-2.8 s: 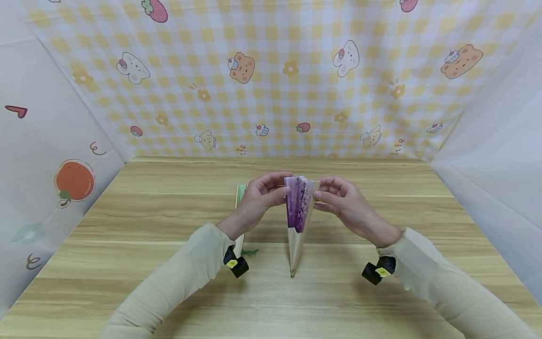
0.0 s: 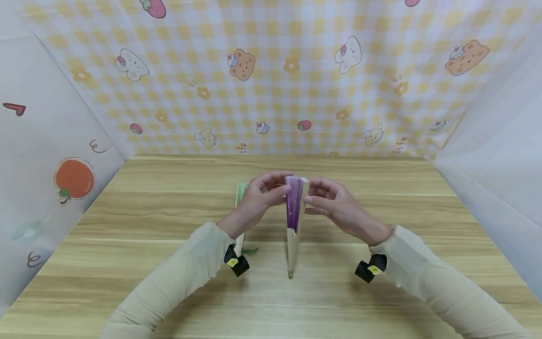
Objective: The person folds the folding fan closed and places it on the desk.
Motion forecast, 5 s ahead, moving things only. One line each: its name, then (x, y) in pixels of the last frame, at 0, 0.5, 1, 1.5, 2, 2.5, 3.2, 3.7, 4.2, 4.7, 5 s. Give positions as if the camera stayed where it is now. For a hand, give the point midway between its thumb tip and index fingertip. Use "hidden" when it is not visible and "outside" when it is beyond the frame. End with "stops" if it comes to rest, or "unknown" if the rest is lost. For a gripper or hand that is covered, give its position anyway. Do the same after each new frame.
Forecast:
purple folding fan: (294, 224) (294, 227) (294, 227) (295, 228) (293, 230) (294, 228) (296, 217) (293, 211) (291, 213) stops
left hand: (288, 182) (290, 184) (290, 184) (290, 185) (292, 187) (293, 186) (293, 170) (289, 168) (284, 172) (285, 178) (283, 181)
right hand: (301, 193) (300, 196) (299, 195) (300, 195) (300, 198) (300, 194) (298, 176) (295, 173) (291, 177) (291, 180) (289, 183)

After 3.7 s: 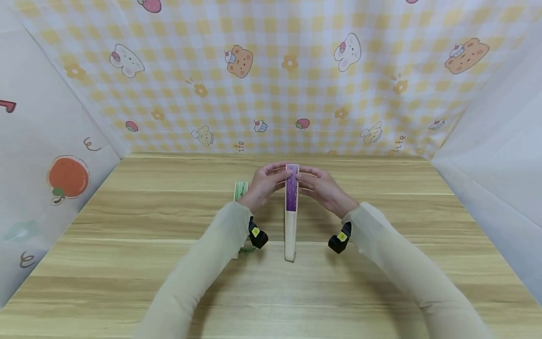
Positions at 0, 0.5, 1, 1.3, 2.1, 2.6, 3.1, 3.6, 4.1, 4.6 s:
left hand: (287, 167) (282, 171) (283, 177) (281, 180) (279, 185) (279, 185) (278, 185) (277, 185) (274, 184) (264, 179)
right hand: (293, 172) (289, 176) (289, 179) (287, 182) (286, 185) (286, 186) (286, 186) (286, 186) (288, 188) (293, 190)

